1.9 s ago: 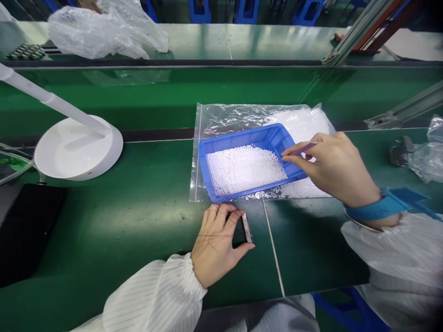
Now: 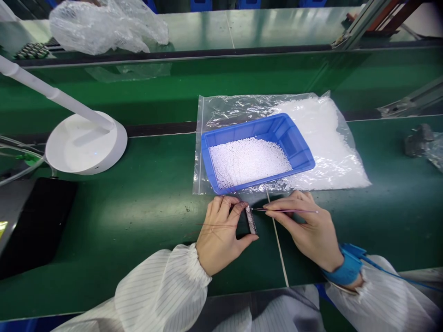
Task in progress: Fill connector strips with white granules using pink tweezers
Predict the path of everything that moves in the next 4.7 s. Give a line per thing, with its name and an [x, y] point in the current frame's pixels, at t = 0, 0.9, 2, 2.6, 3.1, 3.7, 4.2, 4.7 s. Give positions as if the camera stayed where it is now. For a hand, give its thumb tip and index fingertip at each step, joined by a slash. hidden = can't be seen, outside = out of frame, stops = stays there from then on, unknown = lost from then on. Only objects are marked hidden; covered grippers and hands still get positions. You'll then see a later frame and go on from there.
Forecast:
pink tweezers: [284, 210] [284, 212] [284, 208] [292, 207] [283, 207] [279, 207] [270, 207] [373, 177]
right hand: [269, 212]/[267, 209] [269, 214]/[267, 210] [266, 209]/[265, 208] [271, 207]/[271, 206] [263, 208]/[264, 206] [261, 208]/[262, 209] [257, 207]/[258, 209] [316, 178]/[320, 169]

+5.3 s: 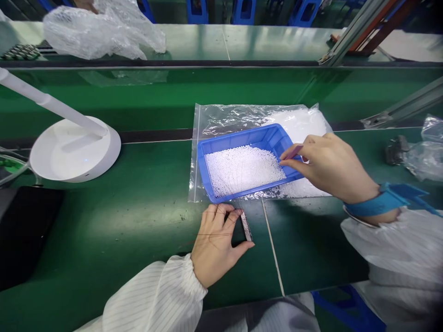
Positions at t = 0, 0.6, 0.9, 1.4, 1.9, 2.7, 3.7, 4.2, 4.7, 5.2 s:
pink tweezers: [292, 153] [295, 152] [335, 195] [281, 216] [279, 216] [279, 214] [281, 215] [280, 215] [279, 215] [277, 219]
right hand: [283, 160]/[287, 162] [282, 160]/[287, 162] [293, 203]/[294, 198] [265, 220]/[263, 217] [262, 220]/[261, 216] [263, 217]/[263, 216] [264, 217]/[264, 216] [263, 217]/[263, 216] [263, 217]/[263, 215] [260, 219]/[260, 219]

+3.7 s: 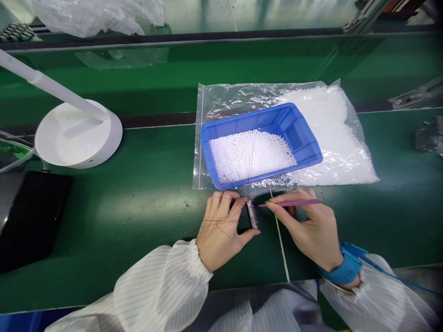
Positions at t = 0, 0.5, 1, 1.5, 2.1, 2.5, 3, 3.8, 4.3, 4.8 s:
pink tweezers: [289, 203] [289, 203] [288, 203] [284, 207] [286, 205] [288, 203] [284, 202] [280, 203] [291, 201] [281, 200]

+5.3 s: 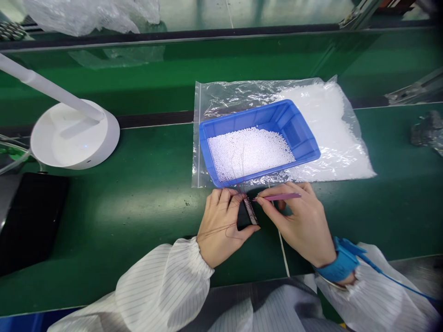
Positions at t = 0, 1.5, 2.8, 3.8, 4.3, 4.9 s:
pink tweezers: [277, 197] hidden hidden [288, 207] [288, 207] [293, 207]
right hand: [259, 199]/[261, 199] [292, 140]/[297, 142] [291, 142]/[297, 144] [272, 209]/[271, 206] stops

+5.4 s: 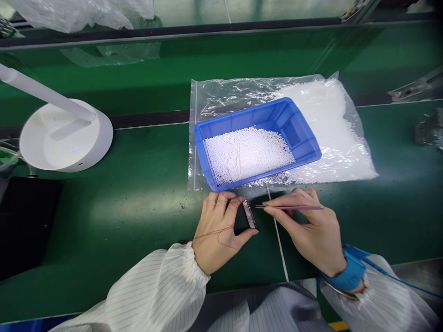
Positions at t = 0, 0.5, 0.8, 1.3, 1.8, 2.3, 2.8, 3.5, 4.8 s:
pink tweezers: [289, 207] [286, 209] [284, 211] [285, 212] [280, 224] [272, 222] [308, 204] [284, 227] [289, 213]
black connector strip with thin wires: [248, 215] [248, 215] [248, 215] [247, 215] [246, 216] [243, 218] [240, 219] [237, 218] [251, 220]
left hand: [253, 227]/[245, 199] [254, 228]/[245, 199] [253, 227]/[245, 200] [253, 228]/[245, 200] [253, 231]/[252, 202] [253, 223]/[243, 214] [253, 227]/[242, 211] [252, 227]/[230, 205] [243, 224]/[238, 211]
right hand: [268, 208]/[266, 206] [265, 210]/[265, 208] [264, 211]/[266, 210] [265, 212]/[265, 211] [264, 217]/[260, 218] [254, 220]/[253, 219] [279, 212]/[279, 206] [269, 228]/[265, 227] [275, 220]/[272, 220]

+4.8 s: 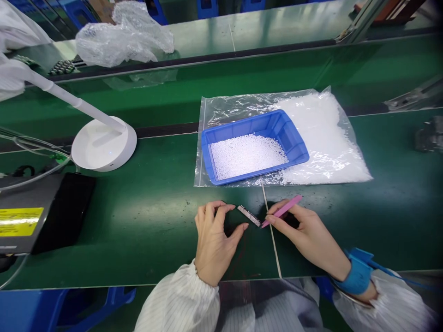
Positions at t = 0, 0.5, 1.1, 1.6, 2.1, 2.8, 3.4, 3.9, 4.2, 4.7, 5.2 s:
pink tweezers: [282, 211] [285, 228] [276, 223] [272, 225] [273, 227] [273, 226] [272, 220] [269, 214] [295, 206] [293, 210] [286, 216]
left hand: [241, 221]/[236, 208] [249, 220]/[241, 204] [250, 219]/[242, 203] [252, 218]/[245, 203] [253, 218]/[245, 202] [252, 217]/[245, 202] [253, 219]/[248, 202] [255, 234]/[252, 202] [255, 228]/[252, 202] [255, 226]/[250, 203] [255, 224]/[247, 205]
right hand: [269, 216]/[267, 218] [273, 232]/[270, 228] [268, 231]/[271, 225] [264, 225]/[266, 227] [265, 225]/[265, 226] [267, 224]/[265, 226] [262, 224]/[271, 226] [260, 223]/[276, 224] [285, 209]/[282, 214] [278, 209]/[272, 206] [268, 214]/[264, 213]

